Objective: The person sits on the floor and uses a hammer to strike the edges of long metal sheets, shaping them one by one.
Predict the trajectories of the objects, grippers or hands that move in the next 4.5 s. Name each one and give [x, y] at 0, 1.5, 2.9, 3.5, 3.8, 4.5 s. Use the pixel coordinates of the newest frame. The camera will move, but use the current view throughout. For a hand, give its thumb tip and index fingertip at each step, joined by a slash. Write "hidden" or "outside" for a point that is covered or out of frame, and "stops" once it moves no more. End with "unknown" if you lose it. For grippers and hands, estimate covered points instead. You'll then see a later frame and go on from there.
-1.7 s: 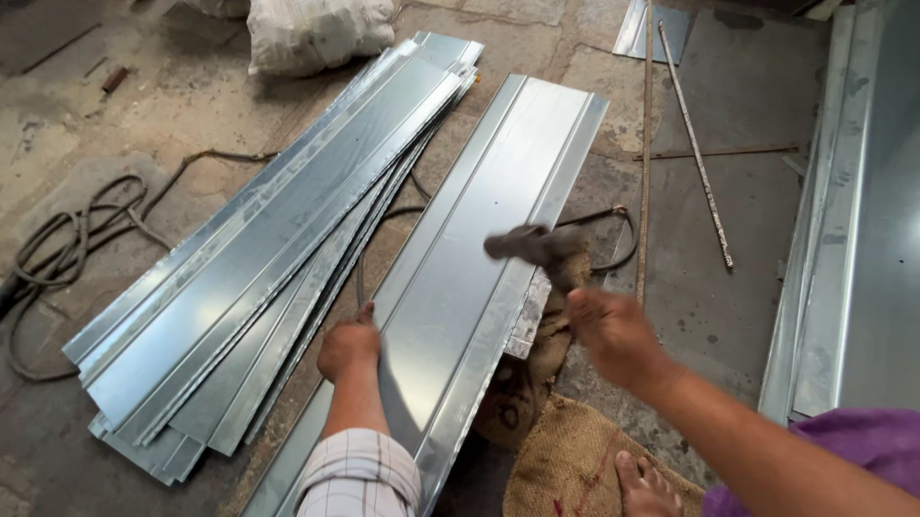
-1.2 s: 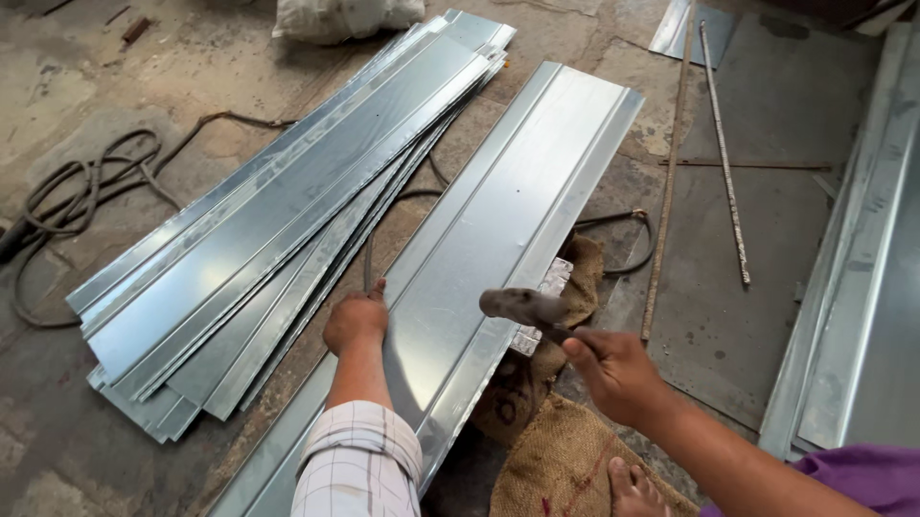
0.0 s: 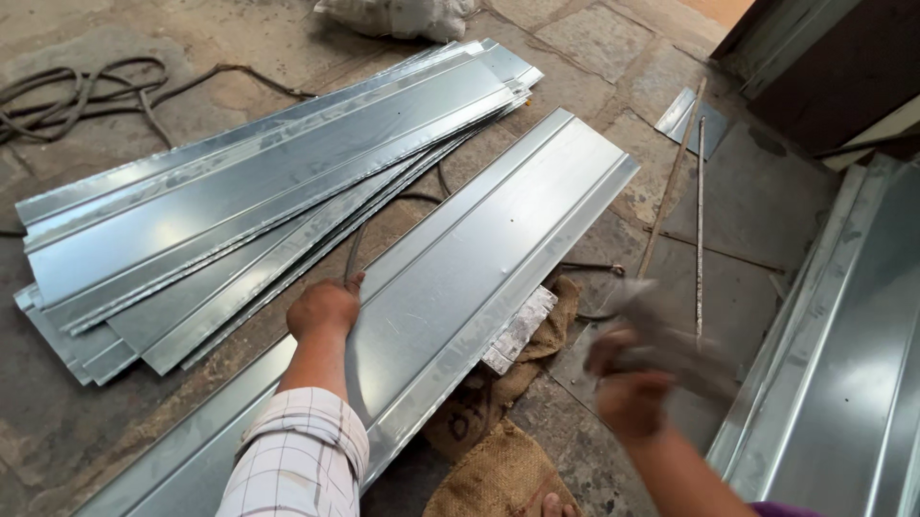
ball-peen hammer: [654, 356] [705, 261] [550, 317] [569, 287] [704, 342] [552, 322]
left hand: [357, 272]/[339, 294] [346, 276]/[328, 299] [342, 278]/[327, 295] [341, 282]/[324, 301] [340, 285]/[322, 308] [334, 285]/[317, 310]
right hand: [667, 381]/[600, 360] [696, 307]/[660, 317] [548, 331]/[564, 354] [575, 312]/[574, 346] [626, 325]/[607, 332] [548, 336]/[552, 340]

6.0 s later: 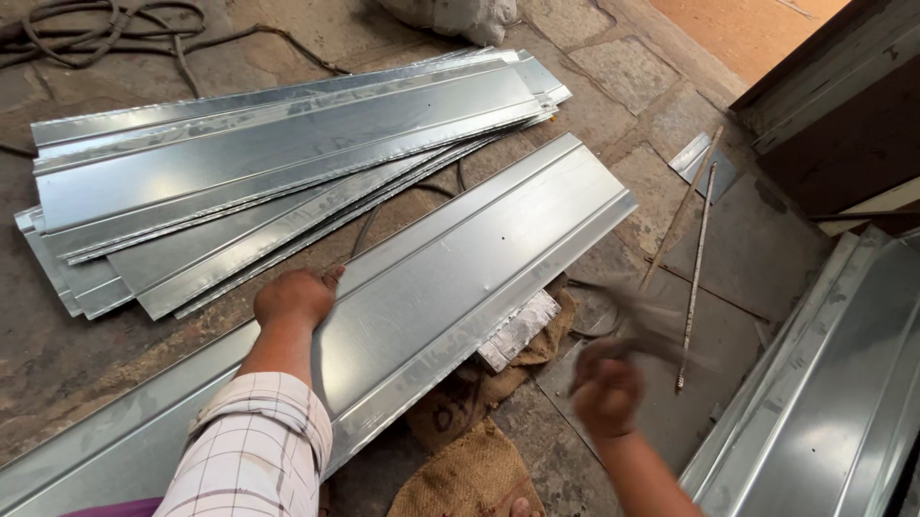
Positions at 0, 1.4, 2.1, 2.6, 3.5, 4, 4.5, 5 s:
ball-peen hammer: [621, 345] [613, 290] [587, 336] [562, 328] [639, 310] [579, 318] [568, 332] [754, 389]
long ribbed metal sheet: [391, 319] [388, 321] [391, 321] [388, 322] [404, 326] [388, 292] [382, 298] [379, 318]
left hand: [338, 264]/[314, 285] [342, 267]/[314, 289] [343, 264]/[315, 280] [343, 263]/[319, 283] [373, 258]/[349, 268] [358, 220]/[318, 234] [344, 229]/[302, 238] [347, 246]/[313, 258]
right hand: [593, 357]/[580, 358] [604, 325]/[584, 358] [574, 363]/[562, 382] [560, 345]/[558, 370] [637, 330]/[620, 356] [564, 328]/[573, 364] [559, 346]/[565, 372] [672, 376]/[633, 355]

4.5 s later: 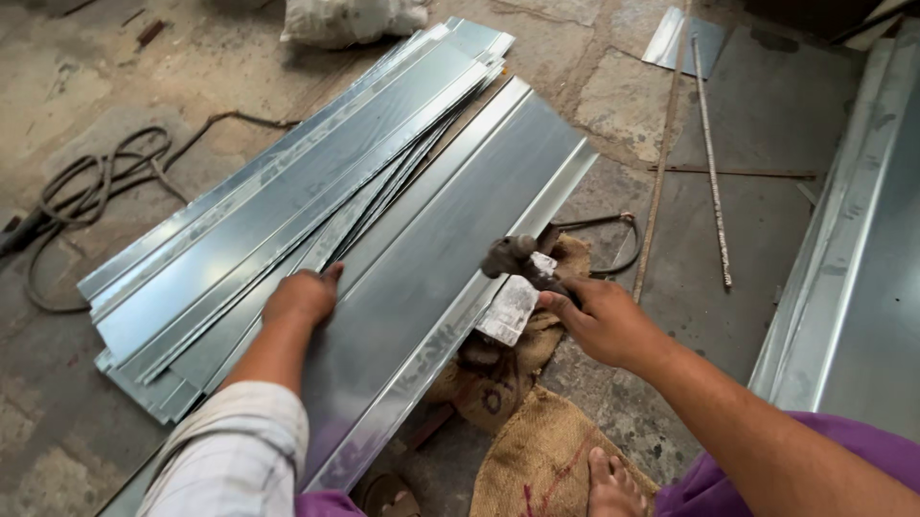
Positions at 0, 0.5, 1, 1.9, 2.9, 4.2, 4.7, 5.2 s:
ball-peen hammer: [546, 283] [700, 281] [615, 228] [520, 263] [525, 277] [575, 218] [555, 212] [541, 240]
long ribbed metal sheet: [395, 309] [402, 325] [397, 329] [391, 332] [387, 328] [376, 356] [364, 363] [356, 379]
left hand: [337, 267]/[311, 287] [349, 278]/[330, 297] [345, 283]/[324, 307] [338, 296]/[315, 326] [332, 296]/[306, 324] [319, 321]/[292, 349] [305, 337]/[276, 367] [296, 349]/[272, 379]
right hand: [539, 299]/[558, 318] [620, 297]/[594, 287] [633, 264]/[591, 253] [539, 276]/[548, 309] [536, 279]/[551, 323] [580, 254]/[569, 276] [567, 245]/[568, 282] [559, 258]/[559, 287]

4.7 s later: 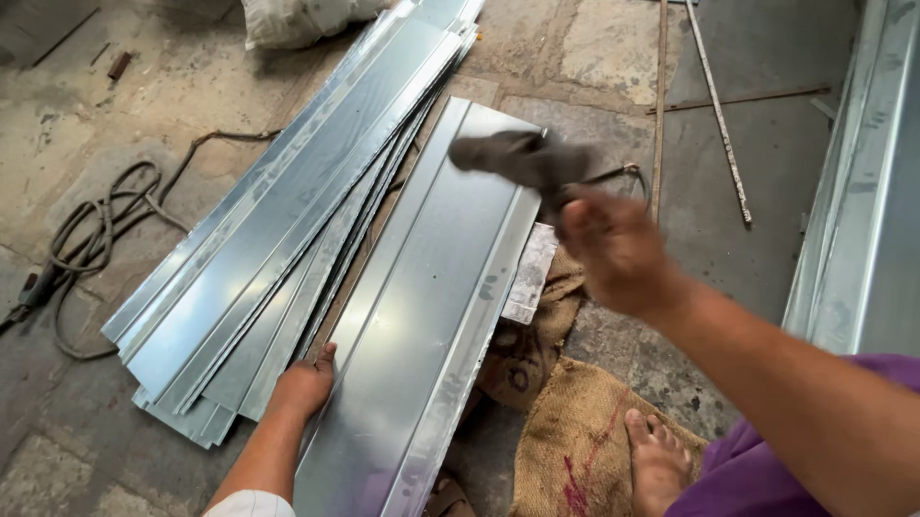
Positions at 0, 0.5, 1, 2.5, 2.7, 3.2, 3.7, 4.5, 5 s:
ball-peen hammer: [549, 187] [540, 219] [540, 237] [551, 283] [546, 222] [537, 240] [558, 275] [566, 223] [556, 282]
long ribbed metal sheet: [391, 359] [387, 375] [381, 378] [393, 371] [395, 374] [390, 385] [396, 374] [401, 370] [386, 381]
left hand: [329, 345]/[308, 376] [323, 359]/[307, 389] [317, 368]/[296, 402] [305, 399]/[300, 418] [300, 408]/[293, 437] [292, 416]/[282, 450] [302, 413]/[293, 438] [361, 304]/[343, 327] [335, 315]/[317, 343]
right hand: [568, 222]/[576, 257] [562, 237]/[567, 264] [557, 252]/[560, 261] [552, 282]/[561, 282] [579, 250]/[545, 234] [558, 256]/[572, 286] [562, 288]/[582, 304] [591, 249]/[591, 271] [562, 297]/[576, 313]

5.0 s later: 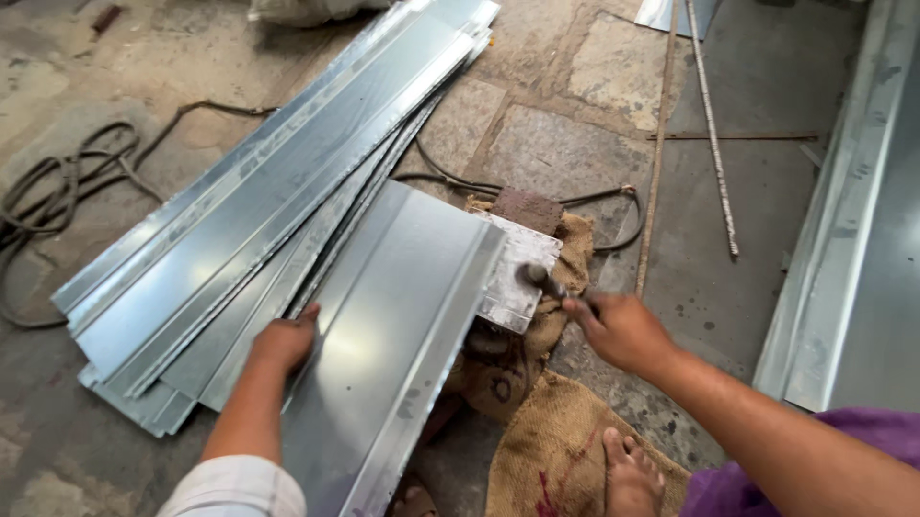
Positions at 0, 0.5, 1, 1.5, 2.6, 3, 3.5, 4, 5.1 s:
ball-peen hammer: [561, 292] [573, 284] [630, 291] [679, 279] [614, 251] [617, 218] [587, 221] [696, 177] [683, 181]
long ribbed metal sheet: [365, 373] [376, 378] [374, 385] [375, 387] [380, 388] [381, 384] [355, 381] [339, 403] [341, 406]
left hand: [322, 298]/[297, 326] [339, 297]/[316, 321] [336, 308]/[313, 333] [331, 310]/[315, 327] [331, 325]/[313, 347] [342, 327]/[321, 332] [500, 249]/[432, 217] [498, 247]/[444, 217] [504, 228]/[445, 201]
right hand: [567, 307]/[575, 325] [554, 294]/[551, 294] [661, 325]/[620, 299] [658, 259]/[601, 255] [593, 265]/[566, 248] [611, 217]/[613, 252] [589, 227]/[588, 255] [704, 174]/[678, 207] [674, 194]/[644, 205]

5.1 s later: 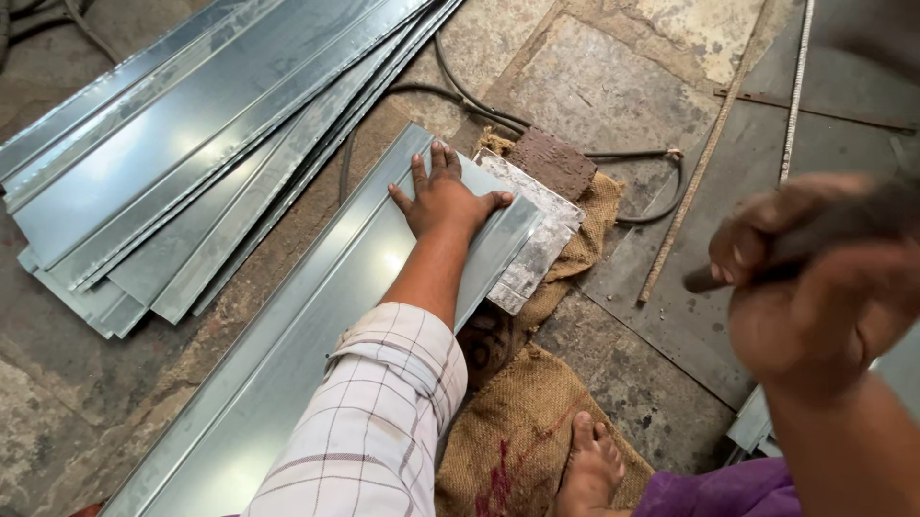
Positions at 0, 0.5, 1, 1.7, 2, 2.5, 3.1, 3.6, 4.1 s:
ball-peen hammer: [827, 237] [803, 185] [691, 181] [745, 283] [601, 226] [565, 273] [541, 278] [706, 298] [778, 284]
long ribbed metal sheet: [280, 381] [269, 386] [264, 395] [277, 395] [268, 392] [273, 392] [259, 366] [260, 414] [253, 382]
left hand: [516, 199]/[449, 146] [513, 199]/[448, 146] [518, 197]/[451, 144] [520, 191]/[453, 140] [517, 189]/[452, 138] [521, 187]/[454, 137] [472, 231]/[474, 201] [472, 208]/[489, 179] [482, 199]/[498, 170]
right hand: [813, 261]/[738, 246] [748, 227]/[703, 249] [706, 241]/[674, 261] [711, 306]/[652, 276] [621, 262]/[611, 302] [575, 307]/[572, 302] [559, 300]/[558, 303] [665, 317]/[623, 284] [723, 308]/[687, 273]

